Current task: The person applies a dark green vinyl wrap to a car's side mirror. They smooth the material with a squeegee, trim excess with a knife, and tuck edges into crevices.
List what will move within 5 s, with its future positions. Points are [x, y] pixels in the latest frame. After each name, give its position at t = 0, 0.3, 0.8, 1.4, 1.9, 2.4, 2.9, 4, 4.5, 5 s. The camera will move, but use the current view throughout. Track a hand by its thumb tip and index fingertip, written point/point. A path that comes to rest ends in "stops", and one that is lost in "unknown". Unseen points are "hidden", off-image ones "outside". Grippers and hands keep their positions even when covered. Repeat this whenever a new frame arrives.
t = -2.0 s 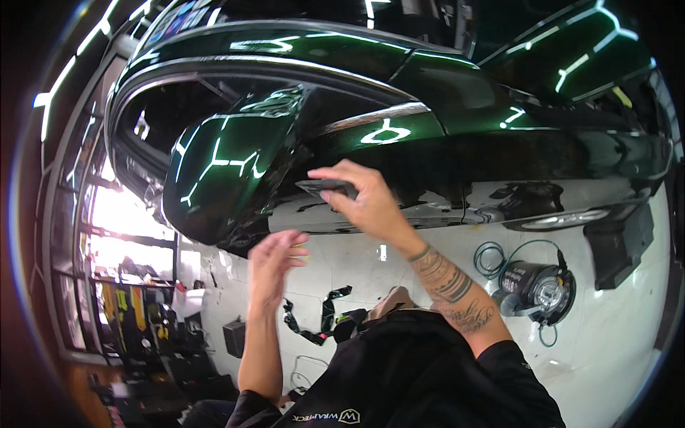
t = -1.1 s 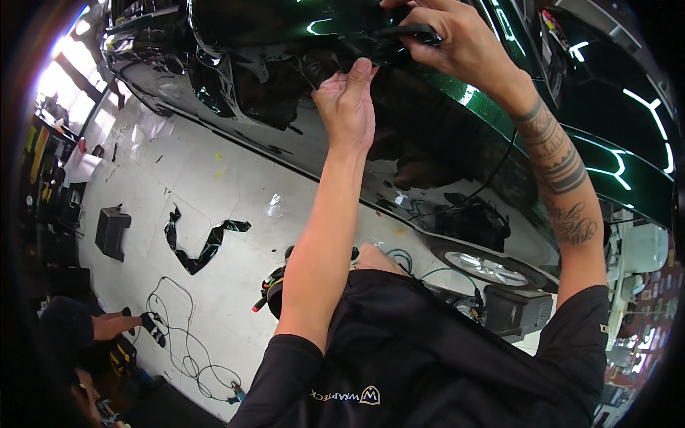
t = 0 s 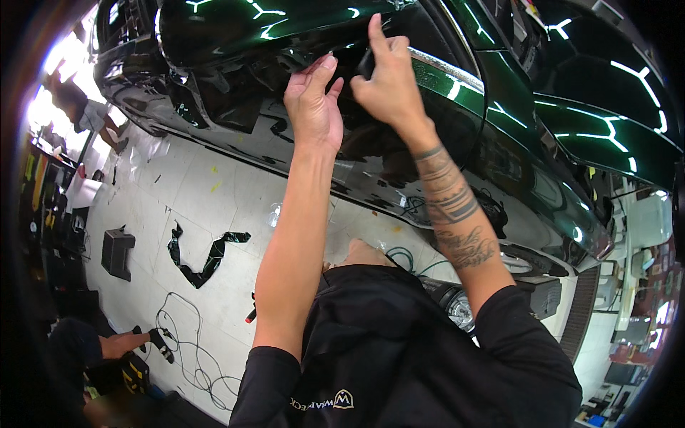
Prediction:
black squeegee: [366, 64] [349, 75] [341, 79] [351, 70] [348, 59] [344, 49] [344, 47] hidden hidden hidden
dark green vinyl wrap sheet: [284, 48] [287, 48] [285, 36] [277, 36] [320, 38] [300, 39] [306, 39] [305, 27] [301, 25] [306, 22]
left hand: [328, 61]/[316, 55] [327, 60]/[319, 55] [321, 70]/[319, 63] [328, 34]/[357, 2] [325, 26]/[328, 19] [323, 8]/outside [334, 11]/[330, 4] [352, 10]/outside [350, 6]/outside [348, 4]/outside
right hand: [359, 76]/[378, 16] [331, 86]/[368, 31] [322, 99]/[346, 39] [355, 40]/[348, 43] [369, 30]/[355, 35] [334, 37]/[330, 38] [335, 36]/[329, 36] [347, 35]/[341, 43] [343, 35]/[337, 44] [346, 31]/[343, 37]

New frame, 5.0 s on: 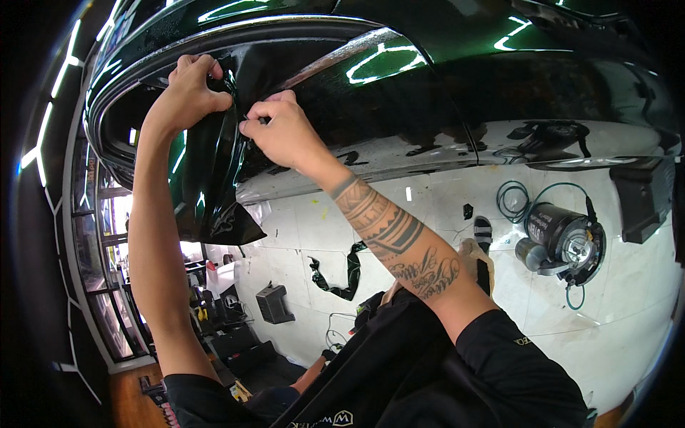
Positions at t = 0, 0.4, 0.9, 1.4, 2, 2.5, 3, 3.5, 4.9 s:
black squeegee: hidden [226, 140] [260, 132] [303, 160] [247, 106] [310, 158] [238, 91] [248, 93] hidden
dark green vinyl wrap sheet: [212, 160] [196, 160] [206, 159] [211, 170] [216, 173] [216, 173] [230, 165] [224, 171] [226, 180]
left hand: [220, 103]/[210, 75] [211, 109]/[209, 80] [221, 100]/[206, 82] [229, 105]/[212, 80] [201, 140]/[200, 110] [184, 142]/[187, 123] [263, 125]/[275, 115] [262, 116]/[295, 129] [241, 168]/[255, 169]
right hand: [240, 128]/[249, 125] [214, 131]/[225, 127] [242, 125]/[247, 129] [283, 152]/[288, 134] [243, 111]/[252, 101] [301, 153]/[305, 140] [246, 91]/[232, 92] [256, 91]/[242, 93] [360, 367]/[331, 355]

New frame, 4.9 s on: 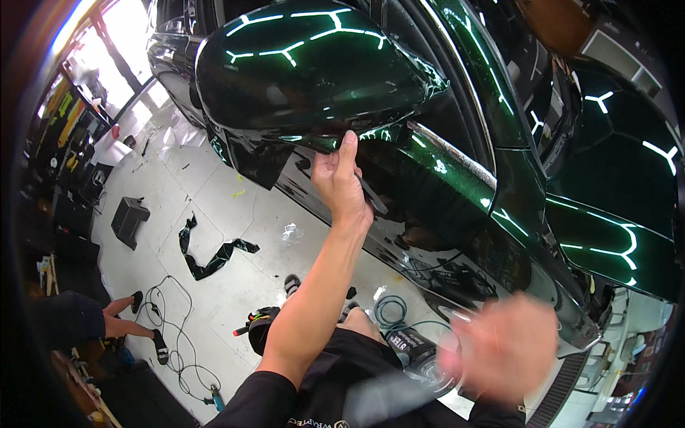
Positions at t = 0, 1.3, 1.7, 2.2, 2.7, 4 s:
slim silver knife: [394, 394] [386, 118] [386, 117] [396, 121] [392, 120] [415, 112]
dark green vinyl wrap sheet: [305, 112] [305, 122] [305, 120] [316, 123] [311, 118] [304, 121]
left hand: [348, 131]/[345, 141] [356, 123]/[355, 127] [357, 125]/[355, 126] [395, 127]/[391, 119] [402, 124]/[394, 153] [395, 120]/[393, 139]
right hand: [462, 355]/[463, 341] [418, 125]/[413, 114] [417, 124]/[412, 113] [432, 127]/[423, 115] [428, 127]/[421, 116] [445, 118]/[446, 111]

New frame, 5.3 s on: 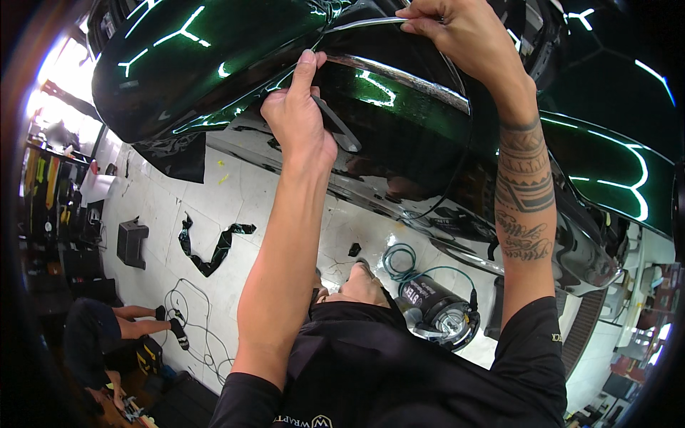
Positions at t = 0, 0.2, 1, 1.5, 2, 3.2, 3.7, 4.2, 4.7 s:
black squeegee: [337, 125] [338, 126] [200, 35] [196, 17] [216, 282] [211, 295] [231, 245] [313, 166] [219, 99]
slim silver knife: [366, 22] [369, 23] [355, 19] [304, 115] [321, 243] hidden hidden hidden hidden
dark green vinyl wrap sheet: [214, 96] [216, 94] [183, 78] [216, 81] [197, 107] [197, 107] [197, 107] [200, 120] [177, 120]
small dark green vinyl offcut: hidden hidden [316, 71] [266, 127] hidden [323, 228] stops
left hand: [309, 50]/[310, 54] [313, 53]/[311, 53] [320, 18]/outside [315, 25]/outside [257, 230]/[258, 234] [223, 244]/[233, 259] [214, 173]/[233, 192] [177, 194]/[193, 161] [174, 164]/[181, 132]
right hand: [411, 22]/[410, 14] [415, 20]/[411, 16] [315, 36]/[317, 53] [278, 135]/[280, 146] [320, 251]/[331, 248] outside [226, 271]/[223, 214] [315, 181]/[311, 156] [255, 93]/[208, 74]

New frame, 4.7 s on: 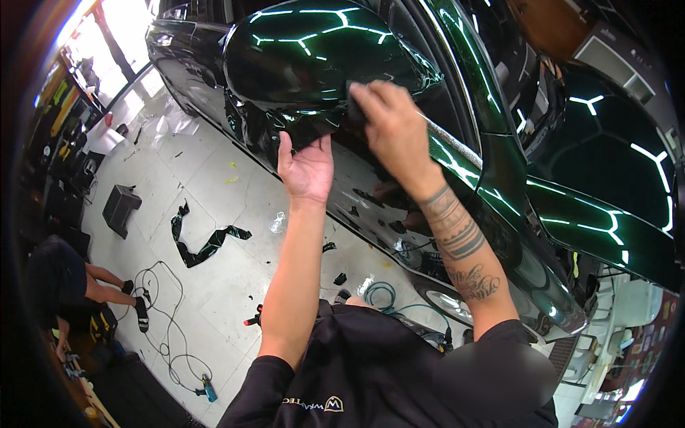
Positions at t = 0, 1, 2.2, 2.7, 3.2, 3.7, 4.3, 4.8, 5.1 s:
black squeegee: [354, 105] [358, 93] [330, 93] [371, 81] [374, 104] [269, 89] [257, 69] [268, 70] [282, 114]
dark green vinyl wrap sheet: [300, 102] [286, 112] [277, 120] [280, 123] [285, 120] [259, 131] [268, 119] [271, 125] [252, 120]
left hand: [280, 133]/[289, 112] [293, 123]/[295, 105] [256, 131]/[271, 106] [270, 155]/[294, 130] [320, 153]/[334, 140] [206, 163]/[243, 119] [248, 125]/[272, 106] [248, 128]/[279, 113] [202, 136]/[258, 104]
right hand: [375, 113]/[359, 87] [360, 100]/[351, 88] [332, 102]/[325, 91] [373, 93]/[362, 82] [376, 107]/[361, 96] [275, 96]/[280, 89] [253, 76]/[254, 61] [267, 72]/[264, 51] [284, 120]/[273, 92]

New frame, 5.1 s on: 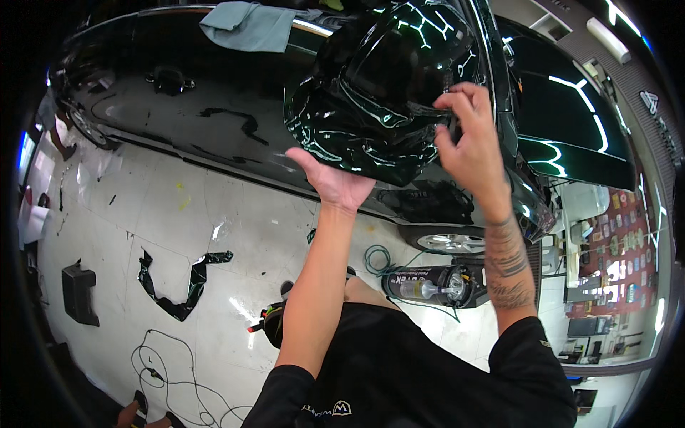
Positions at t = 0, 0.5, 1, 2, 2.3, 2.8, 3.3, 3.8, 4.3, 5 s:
black squeegee: [454, 126] [436, 126] [432, 122] [436, 144] [443, 79] [419, 82] [412, 81] [440, 77] [413, 99] [433, 97]
dark green vinyl wrap sheet: [369, 123] [366, 103] [374, 109] [385, 114] [380, 107] [371, 110] stops
left hand: [285, 151]/[342, 103] [377, 103]/[373, 99] [363, 112]/[371, 101] [370, 110]/[387, 102] [372, 109]/[386, 100] [377, 116]/[382, 106] [380, 117]/[384, 104] [374, 125]/[374, 108] [383, 128]/[378, 109] [393, 132]/[384, 109]
right hand: [441, 129]/[438, 104] [405, 139]/[415, 102] [401, 136]/[411, 101] [426, 142]/[417, 103] [438, 88]/[436, 70] [417, 90]/[423, 81] [412, 90]/[420, 81] [435, 84]/[439, 73] [421, 102]/[425, 91] [436, 106]/[435, 94]

